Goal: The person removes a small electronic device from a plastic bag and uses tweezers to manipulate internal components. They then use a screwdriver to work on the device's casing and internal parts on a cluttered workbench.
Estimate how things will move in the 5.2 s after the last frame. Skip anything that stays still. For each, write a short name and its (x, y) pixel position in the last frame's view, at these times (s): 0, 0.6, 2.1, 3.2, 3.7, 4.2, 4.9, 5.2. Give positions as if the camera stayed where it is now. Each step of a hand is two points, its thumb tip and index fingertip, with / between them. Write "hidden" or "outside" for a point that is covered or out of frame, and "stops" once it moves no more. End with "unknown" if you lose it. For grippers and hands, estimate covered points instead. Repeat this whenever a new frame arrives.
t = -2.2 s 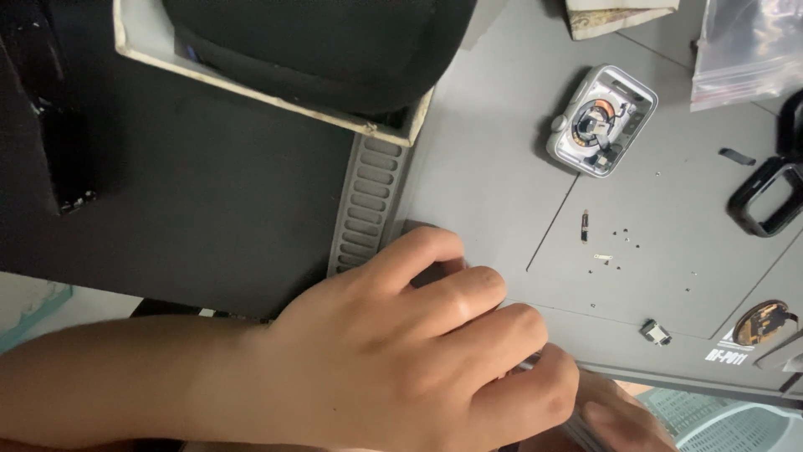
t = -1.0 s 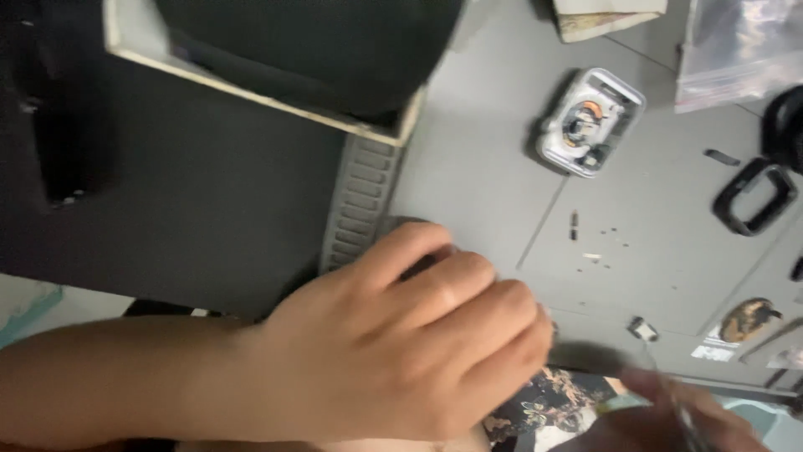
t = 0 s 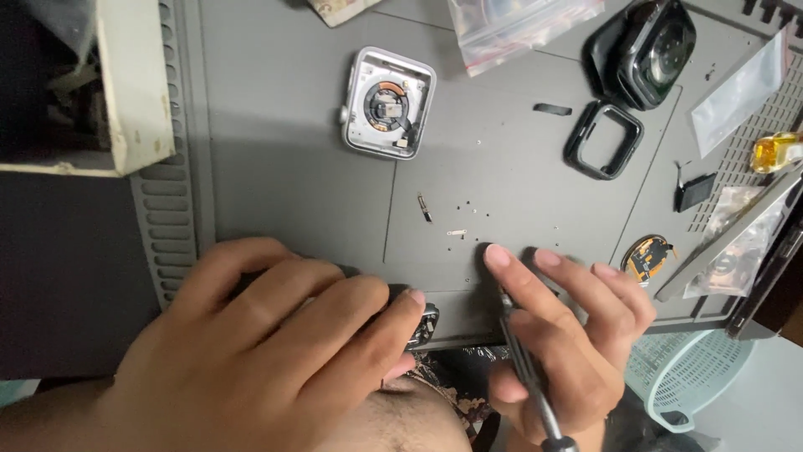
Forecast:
precision screwdriver: (527, 374) (607, 395) (762, 421) (573, 366) (590, 343) (641, 398) (688, 404) (659, 398)
open smartwatch body with dark circuitry: (420, 325) (404, 327) (403, 317) stops
left hand: (413, 342)/(400, 301) (404, 347)/(390, 311) (391, 370)/(334, 268) (285, 362)/(261, 285) (356, 333)/(319, 271) (346, 339)/(309, 304) (338, 359)/(312, 344) (366, 362)/(343, 315)
right hand: (513, 398)/(514, 345) (634, 364)/(605, 367) (762, 449)/(746, 380) (542, 334)/(553, 323) (577, 324)/(568, 314) outside/(655, 359) (696, 423)/(679, 350) (650, 405)/(659, 337)

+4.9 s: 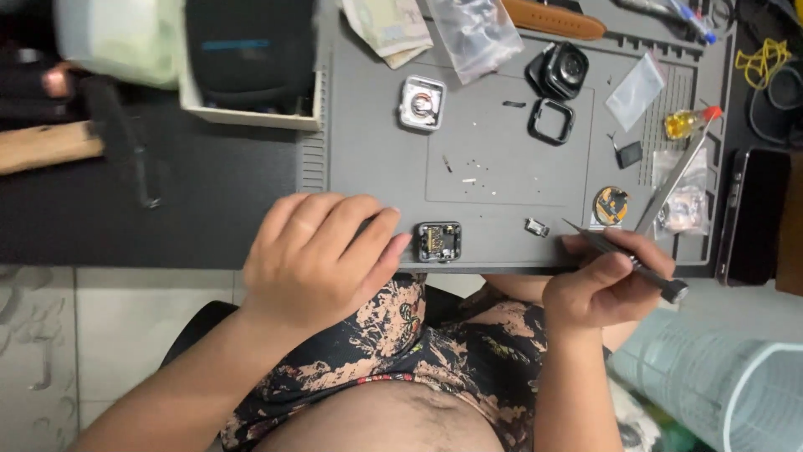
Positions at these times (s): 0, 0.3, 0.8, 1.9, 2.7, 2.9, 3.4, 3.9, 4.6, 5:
precision screwdriver: (627, 261) (613, 268) (607, 276) (570, 235) (507, 255) (503, 247) (502, 251) (464, 314) (446, 304) (458, 304)
left hand: (404, 228)/(389, 222) (419, 237)/(403, 214) (364, 248)/(353, 231) (391, 208)/(392, 203) (389, 196)/(397, 207) (387, 196)/(397, 206) (378, 197)/(395, 209) (392, 213)/(396, 209) (377, 203)/(375, 229) (370, 200)/(363, 235)
right hand: (626, 259)/(618, 237) (602, 264)/(608, 237) (593, 287)/(602, 255) (576, 252)/(582, 232) (509, 251)/(516, 237) (507, 246)/(512, 229) (507, 254)/(514, 235) (473, 316)/(469, 305) (454, 297)/(449, 302) (460, 294)/(450, 302)

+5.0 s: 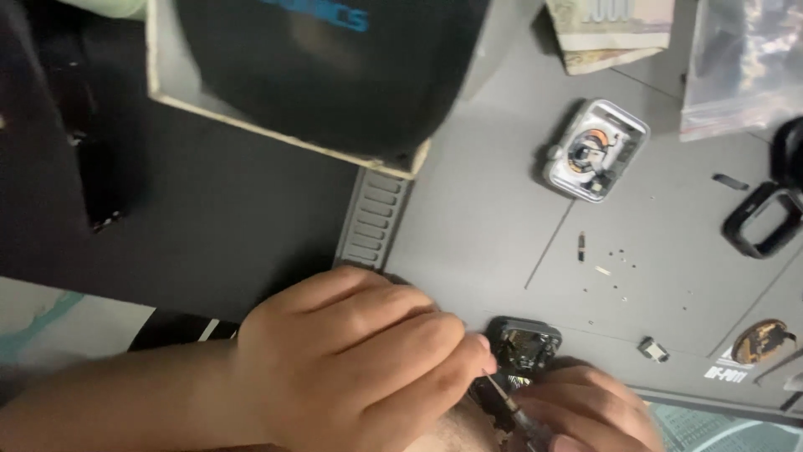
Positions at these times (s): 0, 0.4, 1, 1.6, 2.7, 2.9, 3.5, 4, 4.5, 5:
precision screwdriver: (529, 429) (523, 419) (527, 417) (522, 416) (533, 418) (537, 417) (535, 418) (536, 416) (578, 447) outside
open smartwatch body with dark circuitry: (523, 348) (523, 348) (523, 348) (523, 348) (523, 348) (523, 348) (523, 348) (523, 348) (530, 353) (543, 370)
left hand: (480, 324)/(448, 361) (462, 327)/(434, 370) (452, 327)/(437, 365) (467, 337)/(435, 368) (478, 339)/(454, 359) (469, 374)/(482, 356) (468, 352)/(456, 359) (472, 343)/(446, 363) (522, 425)/(499, 317) (526, 348)/(515, 358)
right hand: (542, 431)/(515, 408) (525, 418)/(517, 408) (536, 418)/(517, 402) (523, 418)/(516, 408) (525, 425)/(525, 429) (530, 430)/(525, 422) (539, 428)/(525, 414) (559, 420)/(528, 397) (588, 444)/(555, 436) outside/(660, 423)

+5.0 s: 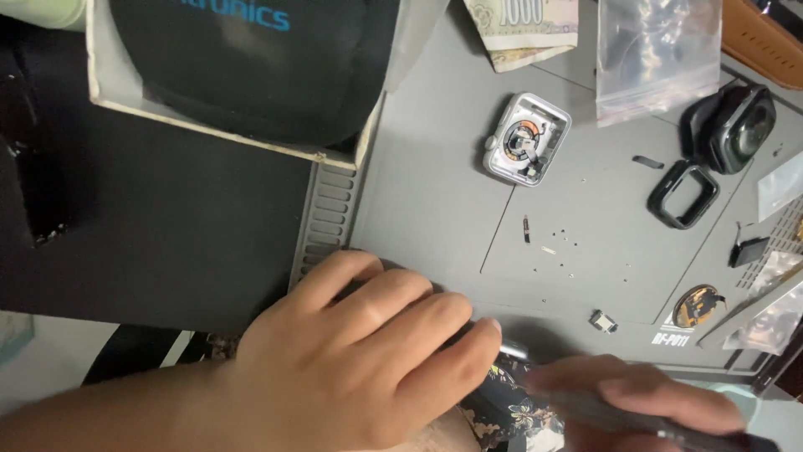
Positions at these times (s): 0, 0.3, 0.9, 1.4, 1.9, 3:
precision screwdriver: (617, 418) (588, 410) (575, 401) (580, 404) (575, 411) (574, 419)
left hand: (476, 324)/(469, 335) (478, 336)/(479, 330) (465, 344)/(472, 331) (461, 368)/(478, 330) (463, 376)/(481, 330) (485, 347)/(486, 332)
right hand: (645, 420)/(605, 384) (589, 402)/(570, 384) (571, 385)/(558, 375) (570, 382)/(555, 376) (544, 417)/(546, 383) (541, 421)/(513, 379)

